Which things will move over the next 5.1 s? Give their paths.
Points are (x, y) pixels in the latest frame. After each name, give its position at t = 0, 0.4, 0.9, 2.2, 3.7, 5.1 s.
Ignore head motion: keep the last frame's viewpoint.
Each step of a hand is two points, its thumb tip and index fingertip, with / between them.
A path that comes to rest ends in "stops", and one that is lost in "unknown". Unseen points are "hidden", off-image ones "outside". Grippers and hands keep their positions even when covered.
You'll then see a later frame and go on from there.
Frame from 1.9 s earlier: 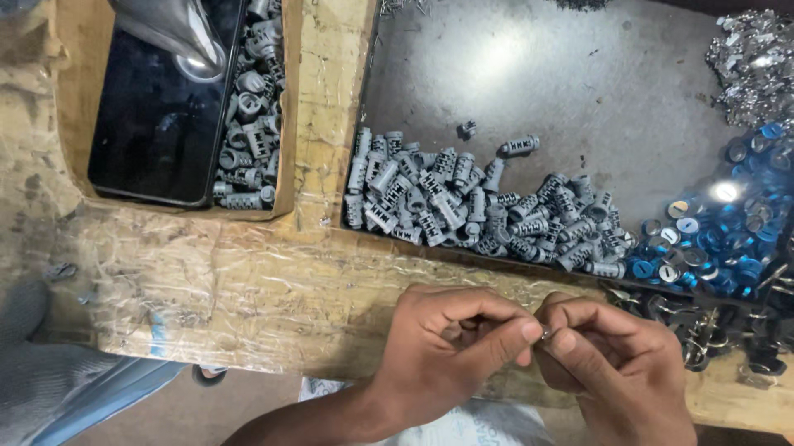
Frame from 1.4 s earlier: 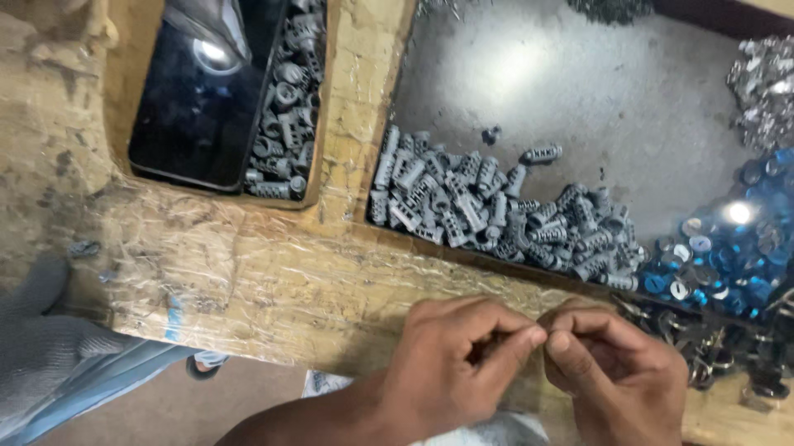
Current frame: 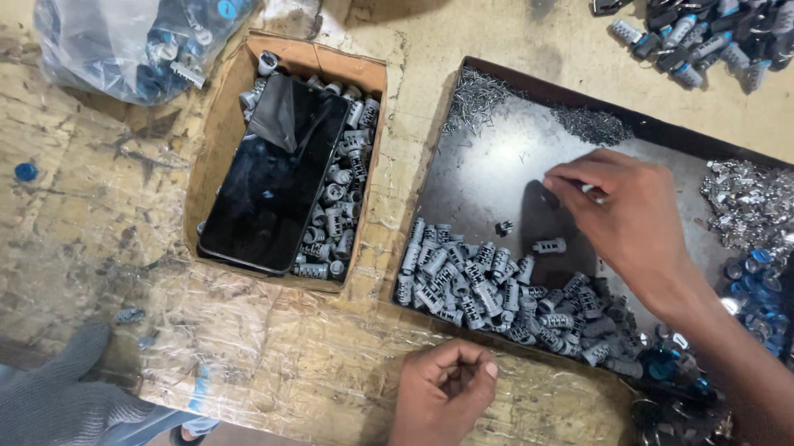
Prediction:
grey lock cylinder: (550, 247) (550, 247) (550, 247) (592, 226) (550, 410) (488, 441)
small metal shutter piece: hidden hidden hidden (487, 372) (534, 413) hidden
left hand: (495, 371)/(493, 375) (477, 359)/(475, 364) (504, 364)/(509, 366) (481, 373)/(488, 379) (519, 397)/(534, 421) (498, 445)/(496, 430)
right hand: (557, 187)/(555, 176) (527, 161)/(532, 157) (503, 362)/(520, 378) (586, 242)/(587, 216) (555, 413)/(562, 401) (510, 438)/(503, 413)

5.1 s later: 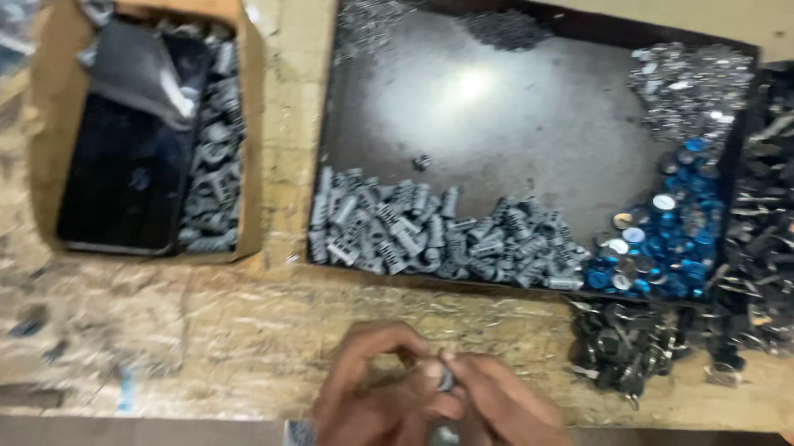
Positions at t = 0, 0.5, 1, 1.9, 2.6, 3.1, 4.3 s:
grey lock cylinder: (443, 378) (426, 340) (429, 350) hidden hidden hidden (467, 347)
blue lock cap: hidden hidden (707, 238) (454, 424) (453, 373) (480, 378) (476, 349)
pair of black-headed keys on a ring: hidden hidden hidden hidden (690, 375) (564, 418) (500, 341)
left hand: (440, 381)/(433, 366) (416, 340)/(419, 333) (411, 354)/(418, 342) (429, 430)/(432, 398) (454, 369)/(447, 355) (479, 378)/(481, 371) (461, 371)/(466, 341)
right hand: (468, 371)/(458, 349) (683, 179)/(683, 160) (641, 191)/(649, 178) outside/(475, 421) (659, 370)/(682, 362) (589, 401)/(566, 391) (648, 139)/(651, 126)

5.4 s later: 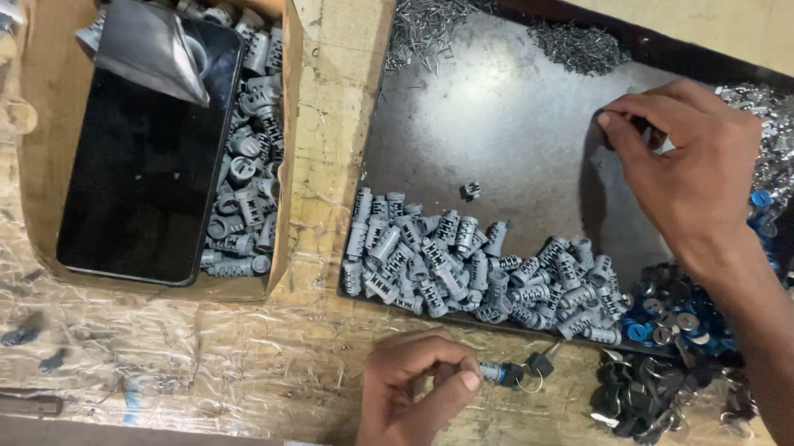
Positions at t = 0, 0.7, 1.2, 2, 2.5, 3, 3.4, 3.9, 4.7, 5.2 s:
small metal shutter piece: hidden (545, 402) (554, 424) hidden hidden (430, 400) (469, 411) (494, 365) (511, 379) (524, 390)
left hand: (470, 376)/(471, 377) (528, 395)/(527, 409) (546, 424)/(542, 427) (485, 367)/(480, 371) (424, 363)/(431, 364) (398, 371)/(414, 369) (445, 396)/(456, 396) (477, 377)/(488, 379) (452, 355)/(459, 362) (513, 388)/(525, 408)
right hand: (616, 130)/(622, 114) (566, 402)/(554, 403) (572, 415)/(548, 412) (551, 167)/(551, 155) (476, 206)/(493, 197) (476, 430)/(483, 427) (481, 419)/(494, 432) (509, 388)/(510, 376) (567, 210)/(580, 180) (551, 400)/(568, 371)

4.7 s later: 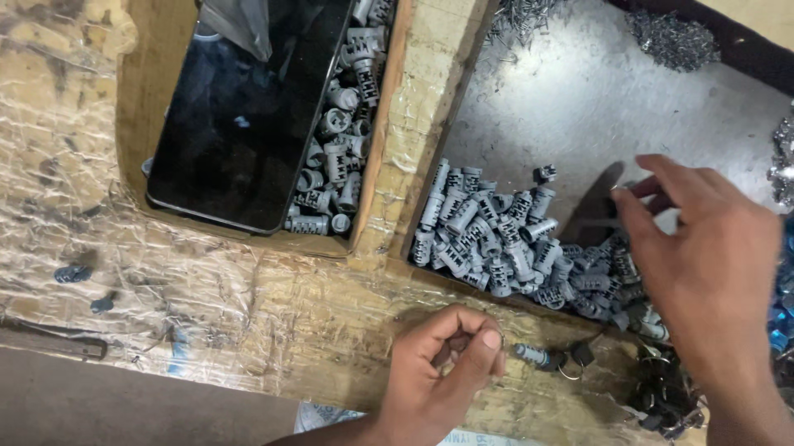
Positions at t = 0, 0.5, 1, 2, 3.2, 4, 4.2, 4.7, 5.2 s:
grey lock cylinder: (530, 354) (530, 354) (530, 354) (530, 354) (530, 354) (530, 354) (530, 354) (538, 377) (601, 425)
blue lock cap: (546, 359) (546, 359) (546, 359) (546, 359) (546, 359) (546, 359) (546, 359) (537, 386) (594, 432)
pair of black-headed keys on a ring: (571, 359) (571, 359) (571, 359) (571, 359) (571, 359) (571, 359) (539, 367) (561, 411) outside
grey lock cylinder: hidden (577, 385) (558, 372) (490, 359) (496, 438) (377, 362) (352, 336) (435, 377) (422, 374)
blue lock cap: hidden hidden hidden hidden (502, 438) (383, 357) (356, 331) (441, 376) (428, 374)
small metal shutter piece: (558, 367) (578, 378) hidden hidden hidden hidden hidden hidden hidden
left hand: (492, 339)/(497, 347) (569, 375)/(576, 396) (549, 365)/(548, 375) (484, 355)/(492, 343) (478, 439)/(490, 425) (391, 360)/(395, 347) (352, 332)/(360, 323) (442, 383)/(443, 360) (427, 379)/(430, 358)
right hand: (628, 206)/(646, 177) (580, 393)/(603, 366) (543, 376)/(571, 364) (671, 321)/(693, 301) outside (546, 429)/(549, 385) (537, 386)/(546, 346) (520, 403)/(543, 399) (529, 434)/outside

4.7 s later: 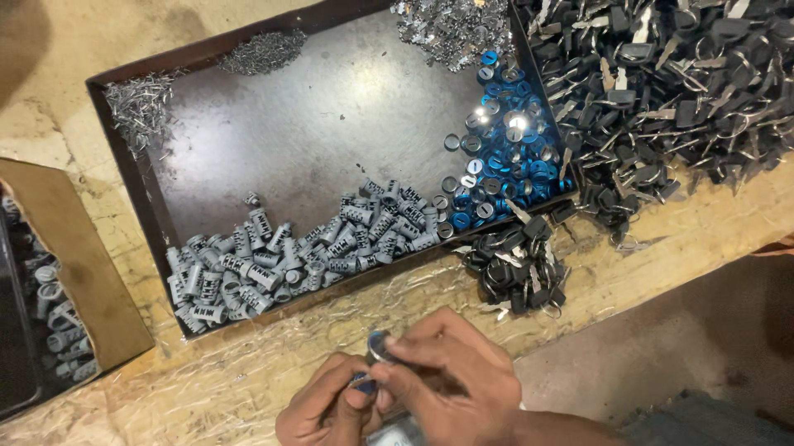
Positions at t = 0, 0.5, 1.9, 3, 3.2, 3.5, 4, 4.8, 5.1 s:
grey lock cylinder: (376, 336) (417, 341) hidden hidden hidden hidden hidden hidden hidden
blue lock cap: (377, 343) (409, 352) hidden hidden hidden hidden hidden hidden hidden
pair of black-headed keys on a ring: (382, 353) (398, 376) hidden hidden hidden hidden hidden hidden hidden
small metal shutter piece: hidden hidden hidden hidden hidden (412, 329) (419, 324) (428, 316) (420, 321)
left hand: (358, 390)/(367, 368) (349, 395)/(362, 373) (342, 331)/(370, 356) (370, 309)/(400, 342) (368, 301)/(395, 322) (389, 323)/(409, 316) (359, 313)/(356, 312) (393, 326)/(394, 327) (387, 331)/(386, 335)
right hand: (386, 366)/(394, 350) (371, 391)/(391, 378) (430, 48)/(422, 39) (461, 73)/(461, 63) (428, 101)/(428, 92) (448, 329)/(418, 315) (357, 92)/(352, 77) (458, 304)/(450, 301) (448, 307)/(441, 309)

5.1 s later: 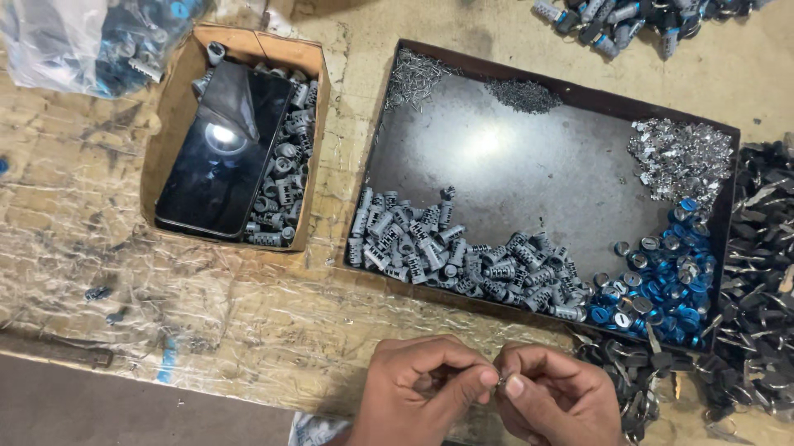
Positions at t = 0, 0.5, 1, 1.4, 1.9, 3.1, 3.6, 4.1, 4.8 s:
grey lock cylinder: hidden hidden hidden hidden hidden (577, 225) (541, 399) (510, 393) (462, 376)
small metal shutter piece: (501, 382) (490, 356) (493, 362) (495, 367) (498, 372) hidden (511, 370) hidden hidden
left hand: (489, 374)/(483, 377) (478, 360)/(470, 362) (464, 355)/(458, 359) (463, 355)/(460, 361) (476, 363)/(489, 362) (463, 364)/(465, 373) (499, 360)/(507, 377) (498, 379)/(495, 376) (462, 380)/(458, 373)
right hand: (519, 384)/(507, 381) (508, 362)/(506, 349) (455, 139)/(453, 124) (438, 151)/(444, 144) (514, 405)/(527, 413) (559, 229)/(569, 210) (554, 414)/(556, 384) (516, 417)/(530, 393) (640, 285)/(650, 274)

